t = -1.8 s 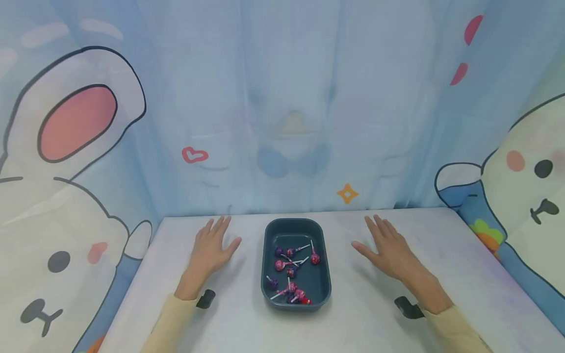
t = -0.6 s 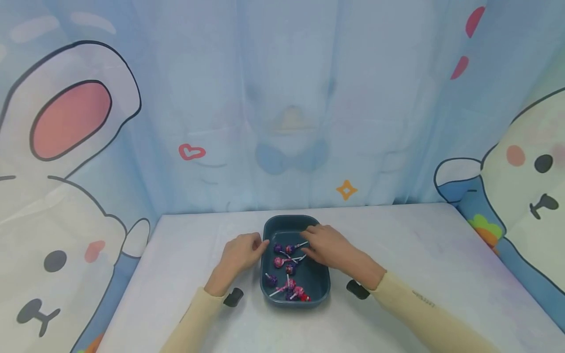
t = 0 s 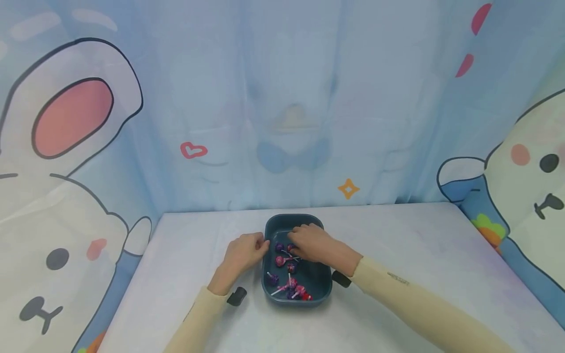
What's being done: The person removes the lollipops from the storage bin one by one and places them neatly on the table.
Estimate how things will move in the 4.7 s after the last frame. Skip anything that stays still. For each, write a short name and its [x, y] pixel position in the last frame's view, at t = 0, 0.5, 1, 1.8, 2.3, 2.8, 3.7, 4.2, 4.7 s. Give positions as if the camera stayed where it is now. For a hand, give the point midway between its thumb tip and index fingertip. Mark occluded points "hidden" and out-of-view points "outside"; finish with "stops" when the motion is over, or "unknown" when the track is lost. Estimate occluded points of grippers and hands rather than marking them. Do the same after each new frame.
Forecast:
purple lollipop: [291, 249] [291, 249] [290, 248] [290, 249] [292, 246] [294, 242] [313, 236] [326, 232] [338, 235]
right hand: [306, 244] [306, 245] [304, 246] [305, 247] [307, 244] [308, 241] [326, 237] [340, 234] [352, 236]

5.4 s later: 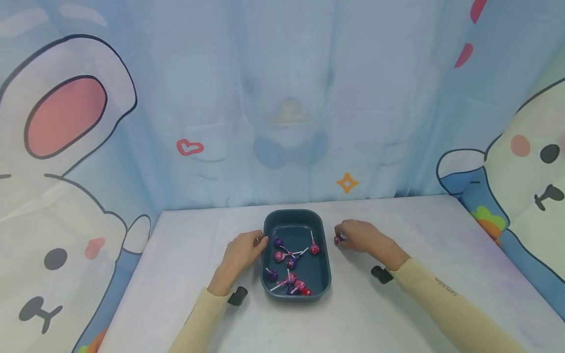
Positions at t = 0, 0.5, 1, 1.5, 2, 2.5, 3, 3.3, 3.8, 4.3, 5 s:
right hand: [353, 239] [353, 240] [350, 231] [350, 225] [345, 223] [334, 220] [320, 218] [313, 219] [301, 223] [294, 230] [294, 240]

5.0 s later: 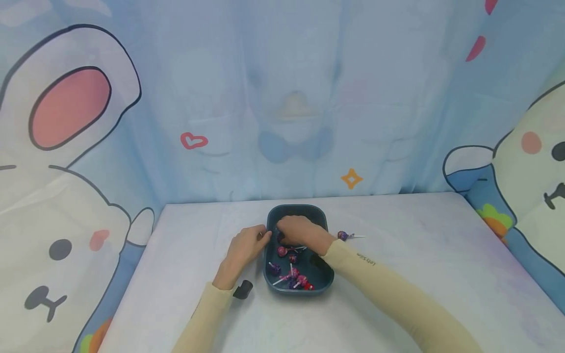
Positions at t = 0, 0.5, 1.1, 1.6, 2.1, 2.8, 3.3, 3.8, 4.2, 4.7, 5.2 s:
purple lollipop: [281, 238] [281, 239] [281, 235] [278, 237] [276, 238] [276, 240] [282, 232] [287, 227] [294, 219] [306, 214] [324, 212]
right hand: [297, 236] [298, 236] [298, 234] [298, 236] [296, 239] [291, 241] [296, 233] [302, 229] [308, 224] [319, 217] [336, 215]

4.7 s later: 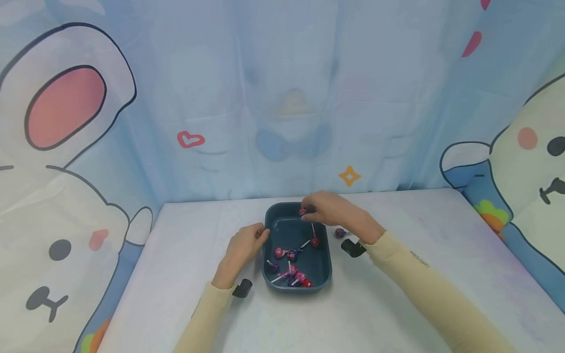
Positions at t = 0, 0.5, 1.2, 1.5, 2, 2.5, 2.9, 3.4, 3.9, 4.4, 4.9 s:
purple lollipop: [304, 212] [322, 209] [355, 219] [362, 223] [364, 226] stops
right hand: [317, 215] [334, 212] [367, 220] [374, 223] [377, 224] [364, 211] [344, 207] [321, 212] [303, 227] [293, 241] [291, 248]

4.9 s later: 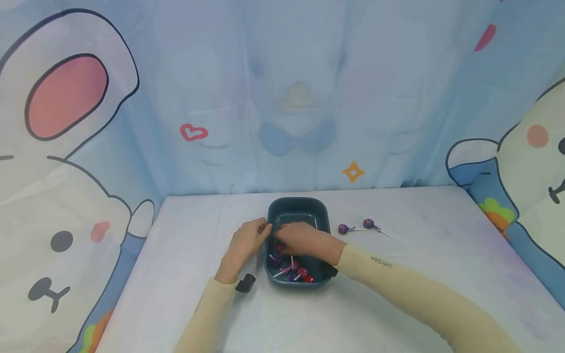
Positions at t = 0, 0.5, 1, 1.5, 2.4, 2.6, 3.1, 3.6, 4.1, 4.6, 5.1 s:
pink lollipop: [282, 248] [281, 247] [285, 240] [289, 229] [311, 217] [316, 216] [338, 215] [348, 214] [351, 216] [349, 220] [349, 221]
right hand: [293, 244] [294, 243] [300, 239] [304, 228] [325, 220] [331, 219] [351, 218] [361, 217] [363, 218] [362, 222] [362, 223]

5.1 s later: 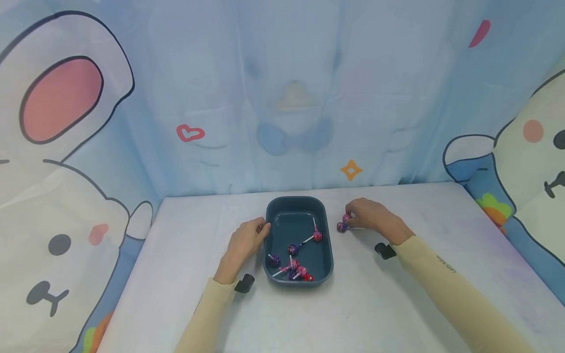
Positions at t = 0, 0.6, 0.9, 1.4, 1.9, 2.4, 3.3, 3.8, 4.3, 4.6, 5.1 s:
dark purple lollipop: [293, 250] [293, 250] [293, 250] [293, 250] [293, 250] [293, 250] [293, 248] [293, 248] [294, 245] [295, 239] [300, 229]
right hand: [360, 221] [357, 209] [350, 206] [338, 205] [323, 210] [311, 221] [305, 245] [307, 248] [306, 245] [307, 238] [314, 228]

